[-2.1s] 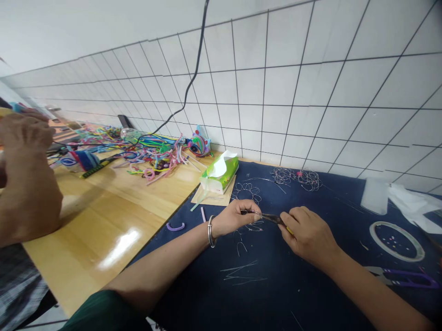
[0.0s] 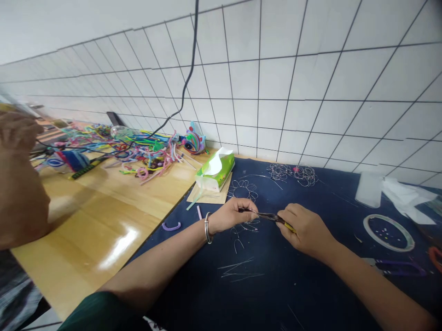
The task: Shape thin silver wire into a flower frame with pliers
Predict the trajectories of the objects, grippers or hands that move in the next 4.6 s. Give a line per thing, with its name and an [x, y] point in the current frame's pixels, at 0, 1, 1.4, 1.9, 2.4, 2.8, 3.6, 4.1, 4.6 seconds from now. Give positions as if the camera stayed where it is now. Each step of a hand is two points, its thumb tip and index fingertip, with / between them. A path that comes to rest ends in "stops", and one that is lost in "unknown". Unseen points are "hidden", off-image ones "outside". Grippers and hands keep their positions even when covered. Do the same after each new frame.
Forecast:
yellow-handled pliers: [282, 222] [313, 233] stops
silver wire flower frame: [249, 223] [282, 223] stops
left hand: [258, 215]/[257, 217] [288, 218]/[289, 221] [289, 218]/[288, 220] [288, 218]/[287, 219] [288, 217]/[287, 220] [288, 218]/[287, 220] [291, 217]/[288, 218] [288, 216]/[286, 217] [285, 216]/[285, 218]
right hand: [283, 223]/[280, 221] [314, 233]/[312, 233] [312, 235]/[310, 234] [313, 234]/[313, 233] [314, 234]/[314, 233] [315, 235]/[314, 234] [310, 235]/[308, 236] stops

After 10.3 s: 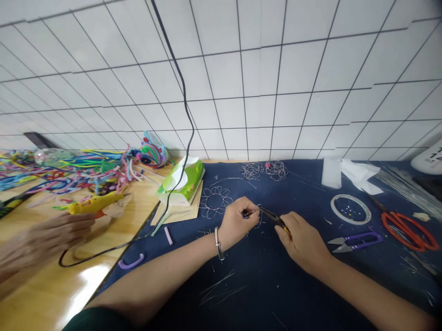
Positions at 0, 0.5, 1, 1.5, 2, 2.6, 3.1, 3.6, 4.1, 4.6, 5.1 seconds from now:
yellow-handled pliers: [281, 224] [280, 226] [280, 226] [280, 226] [284, 226] [272, 234] [287, 246] stops
silver wire flower frame: [256, 219] [257, 222] [257, 222] [256, 222] [245, 235] [233, 235] [229, 236] [219, 211] [211, 203] [217, 205] [238, 224]
small U-shaped wire piece: hidden hidden hidden hidden hidden hidden hidden [211, 262] [209, 259] [208, 252] [265, 240]
left hand: [255, 213]/[256, 215] [256, 214]/[257, 216] [257, 214]/[257, 217] [258, 215]/[258, 218] [253, 217]/[250, 219] [238, 219]/[237, 222] [234, 218]/[234, 220] [214, 199]/[215, 201] [204, 192]/[205, 193] [211, 196]/[212, 197] [235, 210]/[238, 204]
right hand: [280, 227]/[282, 229] [279, 229]/[282, 229] [280, 229]/[283, 232] [281, 228]/[284, 233] [282, 229]/[284, 227] [272, 239]/[267, 228] [237, 234]/[236, 227] [246, 223]/[245, 225] [209, 247]/[213, 241] [217, 244]/[214, 243] [269, 233]/[258, 235]

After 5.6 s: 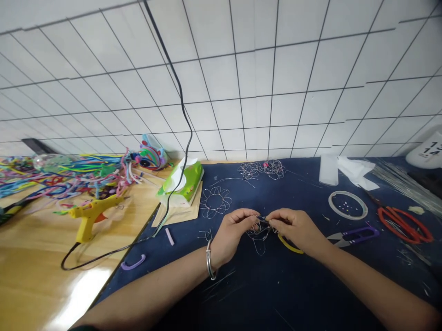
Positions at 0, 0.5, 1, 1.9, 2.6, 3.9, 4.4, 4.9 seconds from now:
small U-shaped wire piece: [268, 223] [266, 223] [261, 224] [258, 226] stops
left hand: [257, 218]/[259, 215] [255, 219]/[257, 218] [256, 221]/[254, 221] [253, 227]/[252, 216] [257, 233]/[256, 220] [253, 221]/[256, 214] [251, 230]/[258, 212] [249, 228]/[258, 215]
right hand: [274, 222]/[268, 223] [274, 219]/[269, 220] [270, 229]/[264, 230] [267, 234]/[263, 234] [268, 231]/[265, 230] [266, 234]/[263, 234] stops

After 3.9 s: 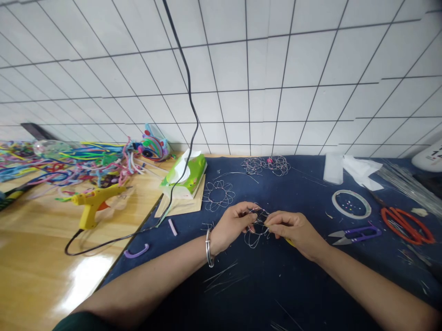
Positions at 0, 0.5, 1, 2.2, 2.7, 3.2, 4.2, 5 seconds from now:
silver wire flower frame: [256, 228] [257, 229] [258, 230] [257, 235] [256, 234] [254, 237] stops
small U-shaped wire piece: [264, 223] [265, 223] [265, 224] [262, 221] [264, 215] [259, 215] [259, 217] [260, 219]
left hand: [258, 216]/[260, 210] [256, 225]/[264, 207] [254, 222]/[263, 210] [255, 216]/[253, 218] [252, 219]/[255, 219] [252, 221]/[255, 222] [258, 224]/[257, 224] [256, 225]/[258, 219]
right hand: [272, 229]/[268, 229] [272, 229]/[267, 230] [272, 230]/[268, 230] [269, 229]/[266, 230] [272, 209]/[266, 210] [266, 212]/[261, 215] [267, 211]/[259, 214] [264, 214]/[259, 218]

